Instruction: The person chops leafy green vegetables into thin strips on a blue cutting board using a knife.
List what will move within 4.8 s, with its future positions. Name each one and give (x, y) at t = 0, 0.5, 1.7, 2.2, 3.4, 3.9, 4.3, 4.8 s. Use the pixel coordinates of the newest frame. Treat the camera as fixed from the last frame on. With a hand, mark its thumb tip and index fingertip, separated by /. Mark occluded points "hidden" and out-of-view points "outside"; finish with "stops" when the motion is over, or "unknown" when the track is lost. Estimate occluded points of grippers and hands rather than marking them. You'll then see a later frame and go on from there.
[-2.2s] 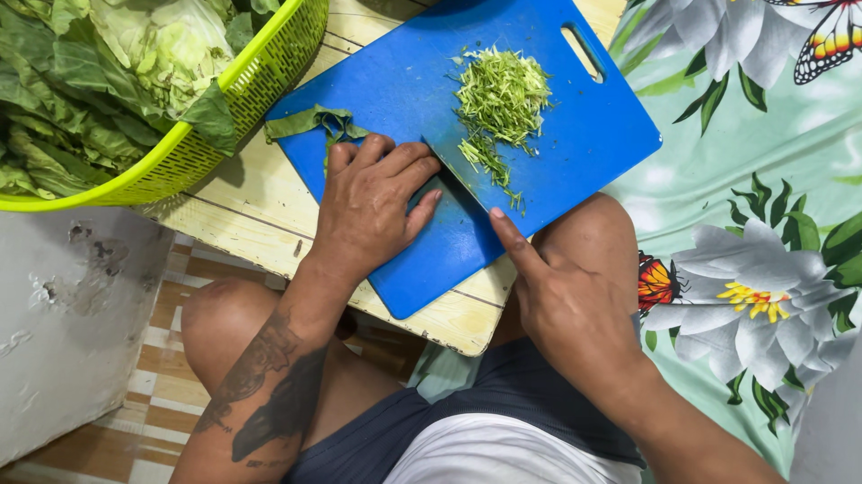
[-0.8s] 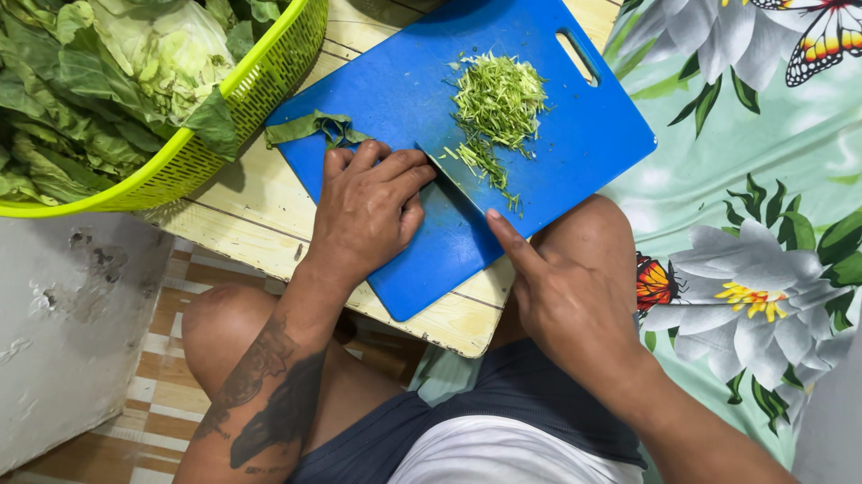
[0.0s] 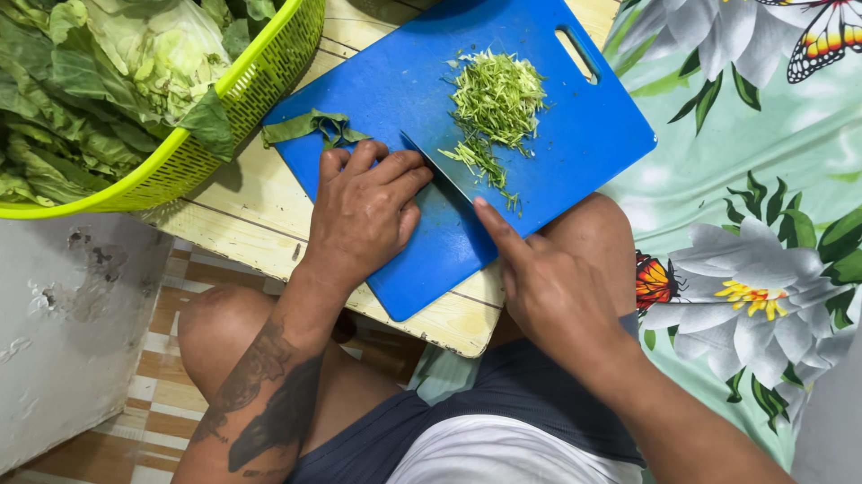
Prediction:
kitchen knife with black handle: (458, 188) (479, 212) (535, 148) (516, 134) (652, 142) (547, 178) (529, 194) (567, 177)
narrow green leaf strip: (331, 136) (331, 136) (331, 136) (331, 136) (331, 136) (331, 136) (338, 132) (463, 105)
curved dark green leaf strip: (296, 126) (296, 126) (296, 126) (296, 126) (296, 126) (324, 136) (328, 130) (388, 154)
left hand: (413, 203)/(429, 172) (413, 203)/(431, 177) (412, 143)/(399, 146) (521, 198)/(561, 127) (466, 99)/(473, 92) (319, 145)/(314, 137) (334, 150)/(324, 149) (450, 111)/(450, 98)
right hand: (504, 265)/(482, 198) (525, 288)/(506, 220) (579, 167)/(587, 165) (568, 180)/(576, 146) (694, 181)/(708, 170) (592, 203)/(606, 196) (581, 228)/(584, 217) (605, 228)/(602, 221)

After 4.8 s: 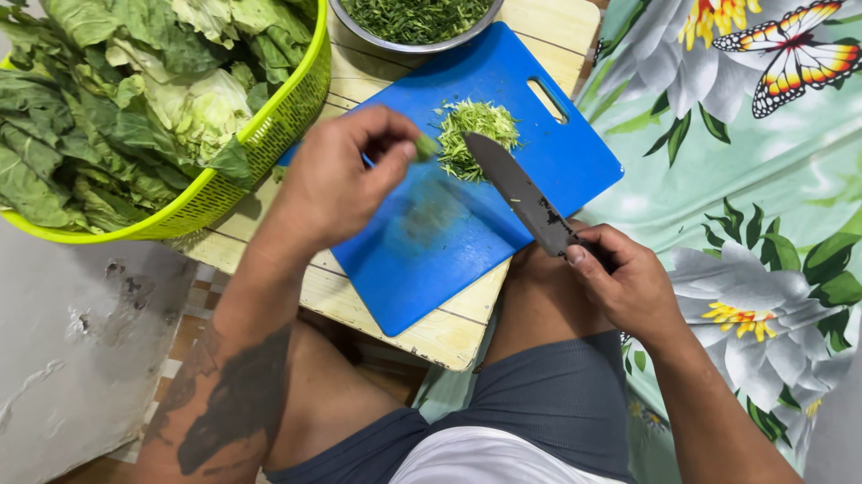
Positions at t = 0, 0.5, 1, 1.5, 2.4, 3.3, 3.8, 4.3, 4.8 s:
kitchen knife with black handle: (533, 208) (525, 209) (525, 209) (519, 214) (479, 223) (458, 224) (451, 200) (453, 224) (456, 231)
narrow green leaf strip: (423, 147) (370, 209) (364, 212) (396, 197) (423, 207) (419, 214) (418, 215) stops
curved dark green leaf strip: (280, 173) (280, 173) (350, 144) (311, 172) stops
left hand: (409, 152)/(411, 141) (335, 225)/(336, 216) (334, 157)/(327, 141) (395, 198)/(390, 192) (427, 208)/(430, 190) (419, 207)/(427, 186) (418, 208)/(427, 188) (416, 209)/(425, 189) (411, 211)/(422, 195)
right hand: (570, 254)/(569, 248) (563, 255)/(559, 251) (555, 255)/(554, 250) (547, 256)/(547, 251) (515, 303)/(504, 234) (504, 313)/(474, 238) (483, 277)/(466, 208) (499, 307)/(466, 235) (499, 317)/(471, 241)

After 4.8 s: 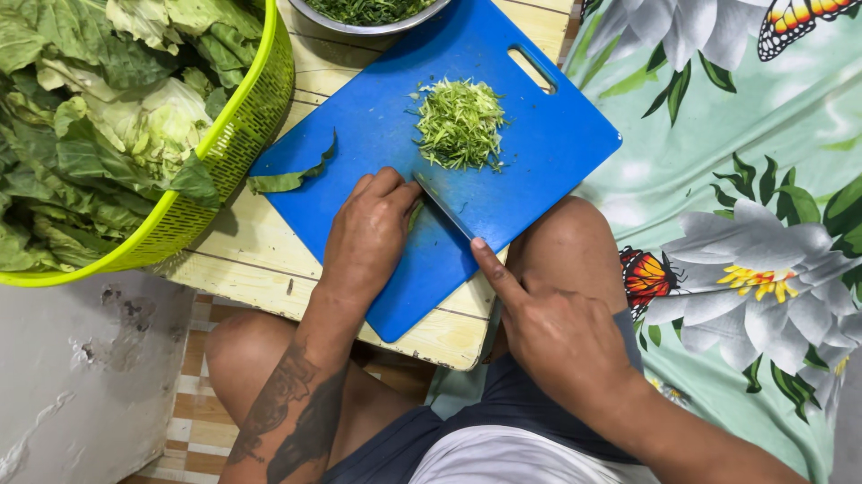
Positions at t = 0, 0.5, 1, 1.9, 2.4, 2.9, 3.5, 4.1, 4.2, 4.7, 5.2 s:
kitchen knife with black handle: (458, 223) (456, 190) (456, 224) (451, 222) (454, 222) (440, 187) (459, 210) (443, 189) (443, 183) (457, 208) (450, 198)
narrow green leaf strip: (414, 214) (415, 203) (413, 211) (413, 212) (415, 210) (415, 204) stops
right hand: (512, 310)/(475, 234) (503, 265)/(477, 198) (513, 311)/(473, 238) (505, 310)/(469, 234) (508, 303)/(474, 233) (487, 261)/(457, 199) (509, 283)/(478, 223) (492, 262)/(465, 201) (488, 257)/(464, 192) (510, 282)/(477, 222) (504, 276)/(472, 209)

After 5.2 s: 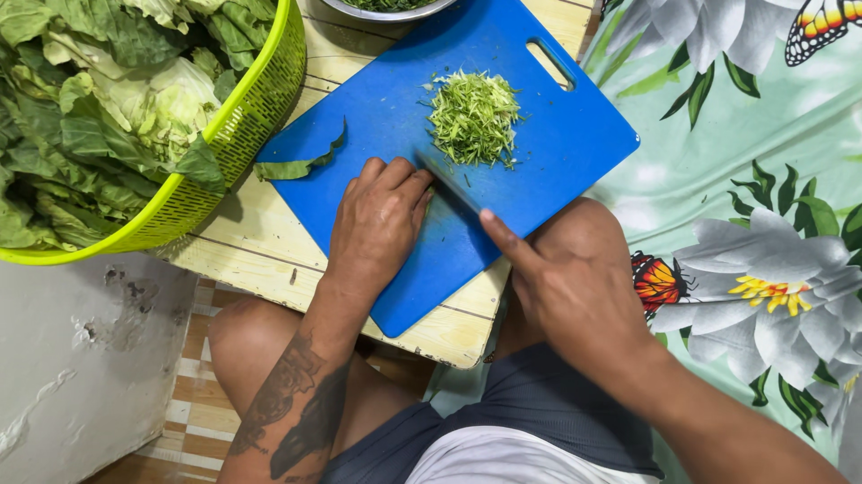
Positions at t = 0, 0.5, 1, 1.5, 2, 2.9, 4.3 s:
kitchen knife with black handle: (463, 196) (452, 175) (454, 194) (468, 194) (466, 209) (445, 186) (469, 219)
right hand: (515, 278)/(485, 209) (505, 256)/(475, 193) (509, 270)/(473, 211) (516, 275)/(489, 209) (520, 285)/(484, 218) (495, 260)/(464, 197) (527, 297)/(488, 224)

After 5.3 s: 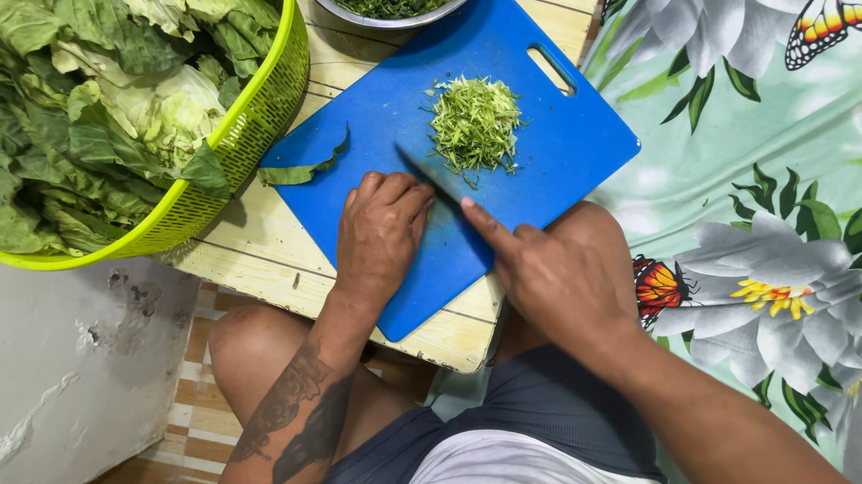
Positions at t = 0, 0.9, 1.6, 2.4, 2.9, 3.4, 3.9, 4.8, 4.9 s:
kitchen knife with black handle: (446, 186) (466, 195) (438, 191) (442, 179) (459, 214) (461, 217) (463, 177) (461, 197) (458, 197)
left hand: (431, 204)/(430, 189) (431, 204)/(429, 188) (429, 203)/(428, 188) (430, 205)/(428, 191) (428, 204)/(427, 189) (427, 205)/(428, 192) (428, 192)/(425, 187) (418, 183)/(419, 169) (417, 188)/(419, 172)
right hand: (499, 264)/(468, 198) (516, 272)/(488, 202) (492, 267)/(460, 205) (496, 250)/(464, 196) (517, 287)/(480, 225) (519, 293)/(482, 226) (509, 251)/(484, 188) (519, 273)/(482, 215) (517, 275)/(480, 215)

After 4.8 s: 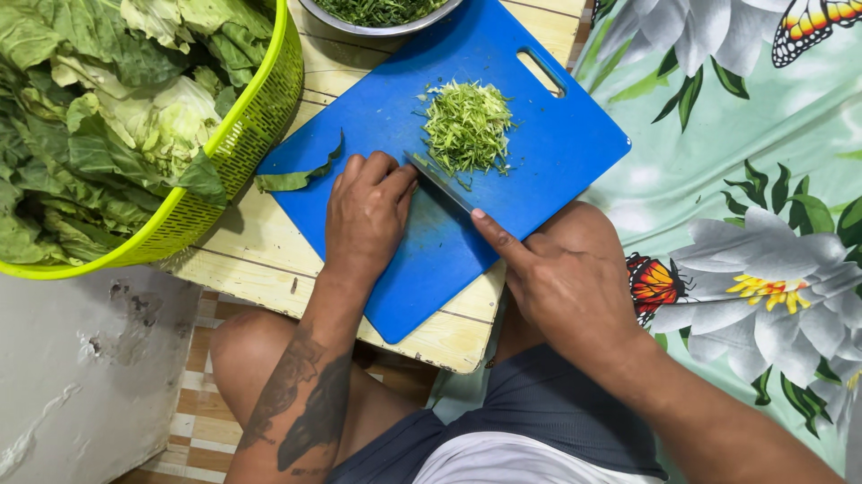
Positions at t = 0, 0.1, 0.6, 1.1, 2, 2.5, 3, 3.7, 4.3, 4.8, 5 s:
kitchen knife with black handle: (455, 196) (453, 197) (454, 201) (441, 181) (441, 180) (441, 191) (456, 205) (454, 209) (452, 187) (433, 179) (451, 204)
right hand: (513, 272)/(476, 214) (512, 274)/(474, 214) (511, 276)/(475, 216) (493, 251)/(465, 196) (495, 253)/(465, 194) (498, 273)/(463, 201) (513, 285)/(479, 218) (509, 285)/(471, 219) (501, 260)/(472, 194) (490, 251)/(458, 195) (505, 272)/(466, 215)

